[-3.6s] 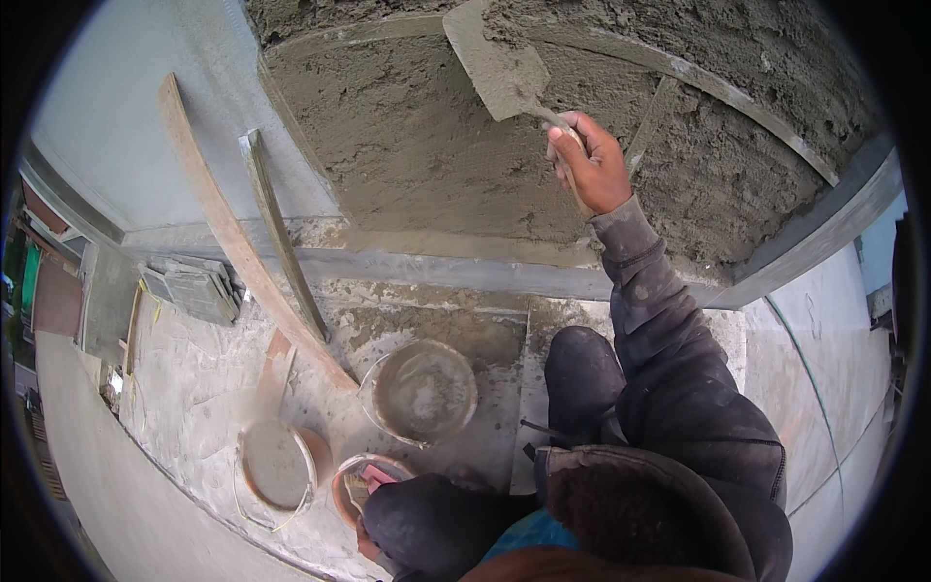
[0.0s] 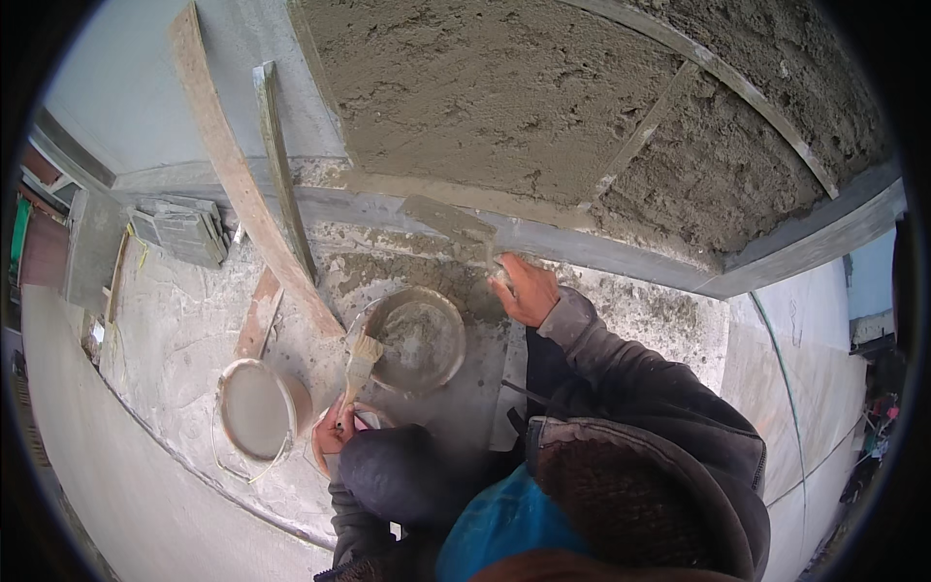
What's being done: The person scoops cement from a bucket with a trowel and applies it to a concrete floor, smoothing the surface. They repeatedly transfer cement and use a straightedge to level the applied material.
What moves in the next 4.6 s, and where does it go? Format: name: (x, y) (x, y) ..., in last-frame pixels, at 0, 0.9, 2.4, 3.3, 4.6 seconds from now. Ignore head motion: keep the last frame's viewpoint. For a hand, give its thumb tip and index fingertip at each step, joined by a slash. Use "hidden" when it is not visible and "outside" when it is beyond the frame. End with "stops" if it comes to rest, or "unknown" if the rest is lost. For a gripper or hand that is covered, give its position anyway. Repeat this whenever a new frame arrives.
steel trowel with wooden handle: (463, 237) (450, 300) (415, 316) (424, 314) (409, 318)
paintbrush with orange-tipped handle: (358, 372) (350, 470) (354, 476) (357, 484) (370, 464)
left hand: (358, 404)/(350, 393) (350, 482)/(348, 483) (354, 497)/(352, 497) (354, 501)/(350, 502) (356, 486)/(338, 481)
right hand: (494, 279)/(502, 256) (486, 328)/(487, 308) (453, 306)/(442, 295) (461, 309)/(455, 296) (434, 313)/(432, 306)

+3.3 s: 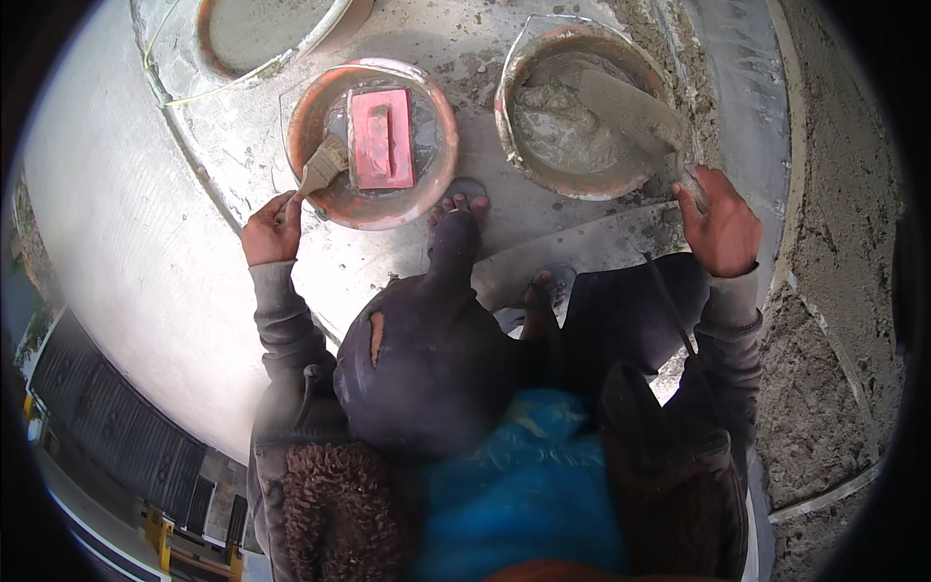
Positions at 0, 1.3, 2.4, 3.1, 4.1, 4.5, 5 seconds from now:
steel trowel with wooden handle: (647, 125) (642, 112) (649, 143) (642, 146) (668, 138) (617, 158) (647, 166)
paintbrush with orange-tipped handle: (319, 172) (367, 180) stops
cement-coated mortar bucket: (585, 111) (585, 111) (602, 121) (607, 125) (613, 128) (624, 136) (620, 126)
left hand: (298, 195)/(289, 189) (320, 191)/(303, 168) (547, 140)/(529, 141) (550, 141)/(544, 124) (552, 142)/(542, 134) (569, 149)/(559, 140) (564, 141)/(555, 130)
right hand: (687, 189)/(698, 171) (674, 156)/(680, 147) (682, 186)/(693, 171) (668, 199)/(680, 184) (668, 192)/(678, 181) (633, 196)/(641, 188) (655, 195)/(668, 183)

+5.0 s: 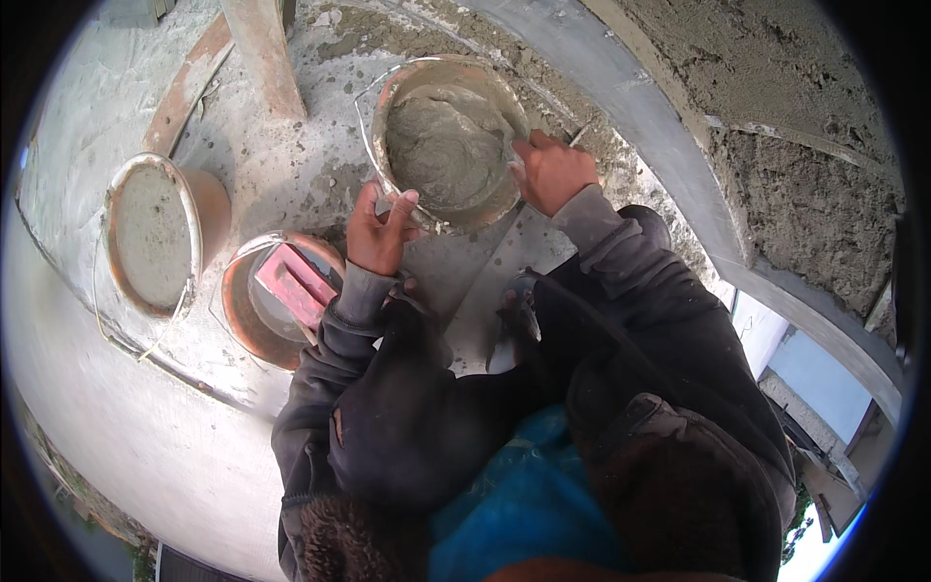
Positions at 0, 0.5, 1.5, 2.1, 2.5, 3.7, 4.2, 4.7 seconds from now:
steel trowel with wooden handle: (502, 153) (511, 111) (471, 143) (499, 140) (476, 158) (497, 133) (630, 24) (499, 177)
cement-coated mortar bucket: (449, 144) (456, 145) (443, 141) (453, 143) (458, 144) (466, 140) (456, 138) (487, 142)
left hand: (412, 199)/(403, 194) (417, 197)/(407, 193) (394, 182)/(386, 185) (420, 187)/(409, 188) (422, 194)/(412, 193) (412, 192)/(404, 190) (391, 189)/(385, 192) (448, 186)/(428, 179)
right hand: (526, 170)/(531, 148) (552, 160)/(560, 140) (519, 159)/(513, 145) (519, 169)/(525, 149) (518, 190)/(524, 167) (543, 166)/(553, 151) (679, 64)/(667, 69) (544, 187)/(548, 171)

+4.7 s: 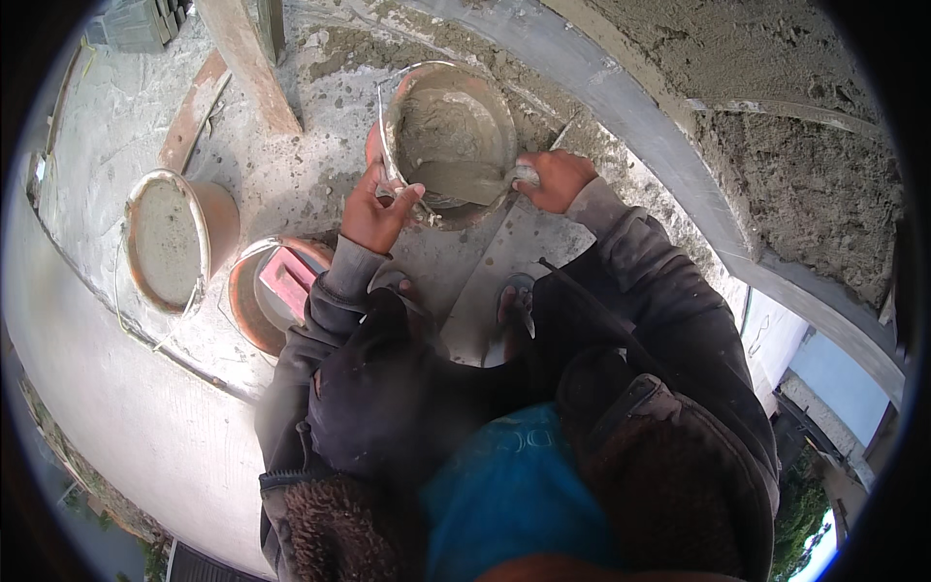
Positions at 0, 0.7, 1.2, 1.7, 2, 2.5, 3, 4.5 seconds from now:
steel trowel with wooden handle: (477, 179) (428, 74) (502, 98) (470, 135) (447, 99) outside (481, 146) outside
cement-coated mortar bucket: (448, 145) (408, 145) (416, 134) (423, 140) (407, 163) (413, 146) (438, 145) (396, 153)
left hand: (419, 190)/(403, 185) (370, 189)/(358, 194) (388, 180)/(374, 184) (393, 184)/(376, 188) (365, 195)/(353, 201) (381, 189)/(364, 191) (405, 178)/(390, 173) (359, 194)/(352, 192)
right hand: (520, 185)/(526, 170) (535, 76)/(534, 62) (571, 114)/(579, 93) (528, 164)/(534, 145) (578, 121)/(584, 93) (716, 22)/(707, 4) (537, 166)/(538, 148) outside

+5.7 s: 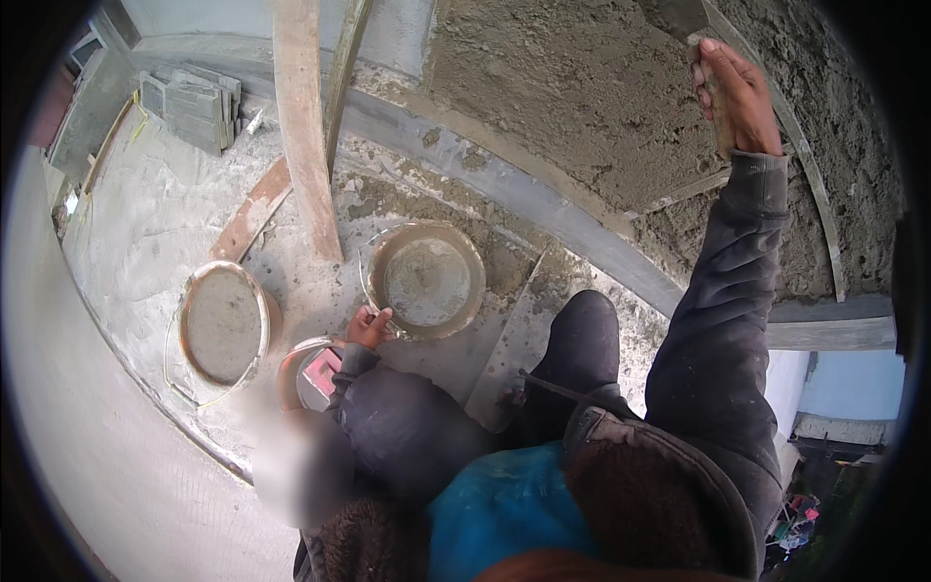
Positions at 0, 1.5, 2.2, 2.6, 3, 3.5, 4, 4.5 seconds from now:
steel trowel with wooden handle: (687, 26) (477, 237) (462, 267) (416, 302) (364, 360) (382, 340) (381, 332) (411, 260)
paintbrush with orange-tipped handle: hidden hidden (343, 434) (333, 431) (343, 407) (348, 383) (341, 386) (336, 435)
orange water bucket: (319, 378) (319, 378) (329, 403) (321, 395) (332, 370) (342, 358) (329, 368) (315, 423)
pink plastering float: (324, 371) (324, 371) (324, 371) (319, 382) (327, 360) (339, 344) (334, 350) (319, 409)
left hand: (388, 304)/(380, 308) (419, 300)/(409, 301) (325, 443)/(327, 437) (325, 457)/(321, 453) (330, 436)/(313, 420) (333, 417)/(313, 399) (328, 429)/(307, 410) (335, 473)/(331, 467)
right hand: (704, 47)/(689, 57) (508, 262)/(499, 246) (504, 292)/(505, 273) (468, 333)/(468, 309) (404, 385)/(401, 360) (419, 388)/(423, 362) (436, 369)/(432, 341) (419, 262)/(417, 258)

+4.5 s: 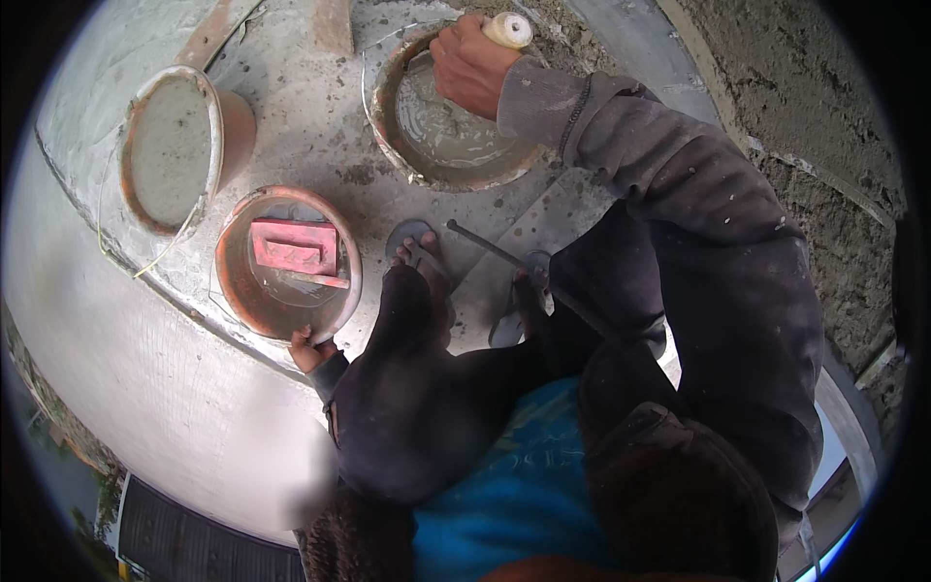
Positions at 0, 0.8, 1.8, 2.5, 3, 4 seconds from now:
steel trowel with wooden handle: (473, 65) (508, 54) (519, 97) (667, 0) (572, 58) (522, 105)
orange water bucket: (288, 263) (253, 311) stops
pink plastering float: (295, 247) (261, 302) stops
cement-coated mortar bucket: (458, 109) (458, 109) (484, 101) (480, 99) (477, 103) (495, 97)
left hand: (305, 328)/(302, 317) (133, 465)/(116, 440) (434, 145)/(409, 119) (427, 148)/(407, 126) (434, 155)/(402, 125) (444, 147)/(414, 119)
right hand: (484, 71)/(483, 65) (538, 76)/(539, 70) (565, 131)/(567, 108) (697, 52)/(709, 51) (622, 91)/(626, 69) (539, 121)/(541, 116)

